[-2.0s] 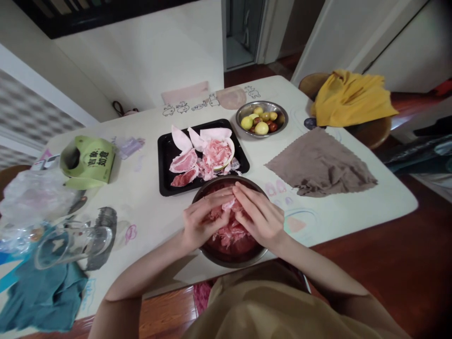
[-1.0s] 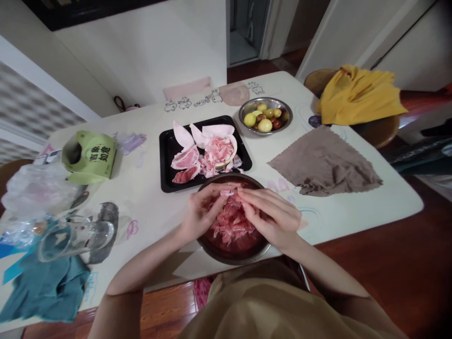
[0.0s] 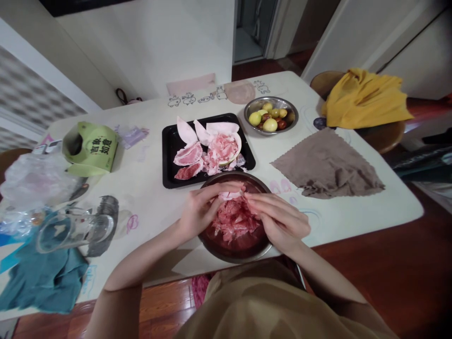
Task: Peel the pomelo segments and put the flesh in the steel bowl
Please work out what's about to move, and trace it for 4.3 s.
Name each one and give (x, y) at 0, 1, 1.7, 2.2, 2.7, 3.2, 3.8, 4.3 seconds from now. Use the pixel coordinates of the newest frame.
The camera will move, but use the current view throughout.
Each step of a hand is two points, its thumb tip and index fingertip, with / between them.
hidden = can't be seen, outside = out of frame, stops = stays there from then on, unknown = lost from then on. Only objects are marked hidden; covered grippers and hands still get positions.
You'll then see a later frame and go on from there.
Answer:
pink pomelo segment: (230, 196) (222, 187) (228, 194) (227, 192) (223, 186) (227, 193) (225, 192) (223, 192)
left hand: (226, 198)/(242, 188) (222, 188)/(226, 178) (226, 199)/(232, 191) (213, 191)/(228, 188) (225, 188)/(225, 177) (230, 198)/(234, 185) (229, 197)/(231, 186) (229, 196)/(224, 192)
right hand: (258, 208)/(250, 202) (240, 203)/(237, 192) (247, 201)/(245, 193) (244, 206)/(239, 205) (240, 204)/(239, 198) (235, 201)/(237, 187) (233, 204)/(237, 186) (240, 206)/(231, 194)

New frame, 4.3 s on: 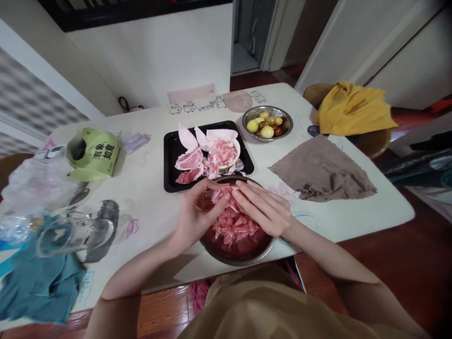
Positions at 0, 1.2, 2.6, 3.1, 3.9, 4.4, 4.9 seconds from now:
left hand: (230, 198)/(225, 194) (235, 200)/(228, 192) (230, 200)/(227, 182) (227, 200)/(229, 184) (225, 194)/(226, 182) (226, 193)/(228, 183) (230, 199)/(230, 191)
right hand: (240, 208)/(232, 196) (241, 200)/(236, 187) (234, 198)/(225, 188) (234, 202)/(226, 195) (242, 201)/(237, 191) (234, 202)/(239, 183) (238, 198)/(233, 185)

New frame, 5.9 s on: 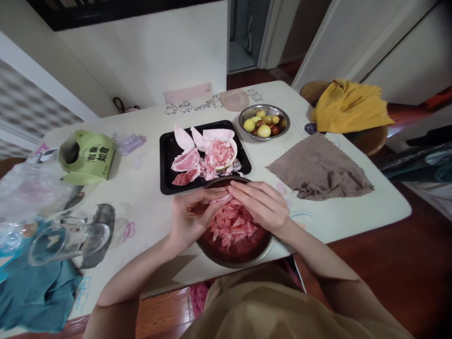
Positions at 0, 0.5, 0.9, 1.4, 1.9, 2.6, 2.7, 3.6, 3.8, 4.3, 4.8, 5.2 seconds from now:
pink pomelo segment: (222, 199) (221, 197) (222, 196) (223, 189) (219, 188) (222, 195) (222, 195) (226, 193) (220, 188) (222, 193) stops
left hand: (227, 203)/(227, 198) (226, 202)/(226, 190) (230, 205)/(227, 185) (216, 194)/(222, 187) (220, 190)/(217, 181) (229, 200)/(223, 190) (228, 200)/(223, 189) (221, 198)/(228, 191) (216, 191)/(218, 185) (221, 192)/(219, 183) (224, 195)/(222, 186) (227, 195)/(227, 187)
right hand: (235, 201)/(229, 189) (234, 201)/(229, 188) (238, 199)/(230, 188) (244, 203)/(234, 192) (235, 206)/(235, 192) (240, 198)/(235, 186) (240, 197)/(234, 186) (242, 206)/(234, 197) (250, 202)/(245, 196) (237, 203)/(237, 190) (240, 197)/(234, 192) (224, 207)/(227, 195)

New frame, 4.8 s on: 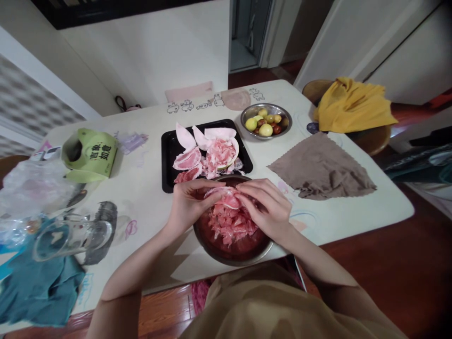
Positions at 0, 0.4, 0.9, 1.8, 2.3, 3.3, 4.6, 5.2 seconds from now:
pink pomelo segment: (225, 197) (223, 195) (227, 190) (225, 179) (231, 182) (228, 183) (226, 185) (225, 195)
left hand: (226, 193)/(224, 184) (228, 193)/(228, 185) (223, 193)/(228, 182) (220, 190)/(223, 171) (224, 197)/(230, 177) (221, 190)/(222, 176) (220, 189)/(222, 178) (229, 202)/(231, 191)
right hand: (241, 195)/(236, 190) (226, 205)/(229, 194) (237, 196)/(233, 191) (246, 192)/(238, 188) (235, 190)/(231, 191) (248, 193)/(241, 188) (249, 193)/(242, 192) (239, 188)/(237, 183)

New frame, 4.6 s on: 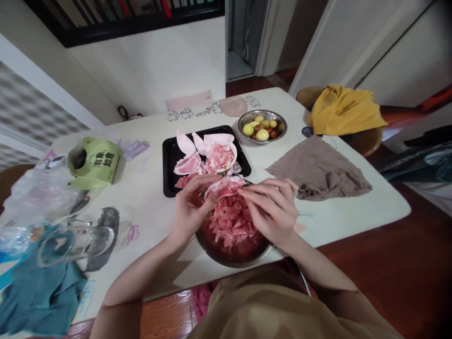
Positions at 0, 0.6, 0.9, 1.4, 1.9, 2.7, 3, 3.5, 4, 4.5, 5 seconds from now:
pink pomelo segment: (225, 187) (225, 197) (224, 196) (223, 187) (225, 192) (226, 192) (226, 189) (221, 185) (226, 189) (224, 187) (228, 192)
left hand: (220, 191)/(221, 180) (228, 203)/(230, 193) (227, 199)/(229, 190) (220, 190)/(218, 181) (223, 196)/(224, 187) (226, 198)/(227, 188) (220, 196)/(223, 186) (215, 185)/(213, 177) (231, 206)/(225, 175) (224, 193)/(226, 180) (223, 197)/(228, 182)
right hand: (248, 194)/(240, 194) (237, 190)/(235, 184) (239, 188)/(235, 187) (250, 191)/(239, 188) (237, 191)/(236, 192) (233, 192)/(237, 191) (241, 192)/(242, 198) (249, 196)/(242, 196) (237, 195)/(235, 193) (226, 196)/(227, 199) (231, 194)/(229, 185)

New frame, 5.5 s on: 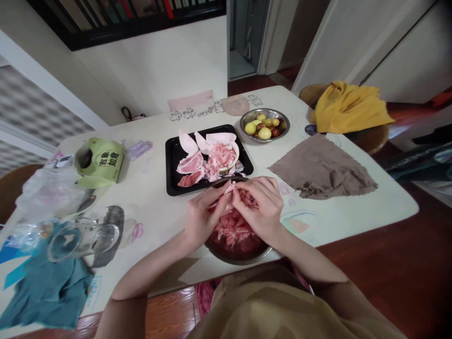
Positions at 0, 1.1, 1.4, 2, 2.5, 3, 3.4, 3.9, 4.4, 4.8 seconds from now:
pink pomelo segment: (230, 190) (230, 194) (230, 194) (217, 186) (219, 184) (222, 175) (204, 146) (208, 156) (201, 154) (206, 155)
left hand: (229, 198)/(234, 185) (228, 195)/(233, 183) (230, 196)/(234, 185) (225, 188)/(225, 177) (222, 189)/(224, 171) (222, 183)/(222, 159) (217, 149)/(213, 140) (214, 154)/(212, 149) (213, 152)/(208, 147) (211, 155)/(210, 153)
right hand: (237, 189)/(234, 190) (234, 191)/(235, 192) (240, 190)/(238, 195) (244, 191)/(238, 193) (236, 193)/(231, 192) (228, 174)/(226, 179) (214, 147)/(212, 150) (216, 149)/(212, 153) (212, 143)/(212, 154) (213, 147)/(213, 152)

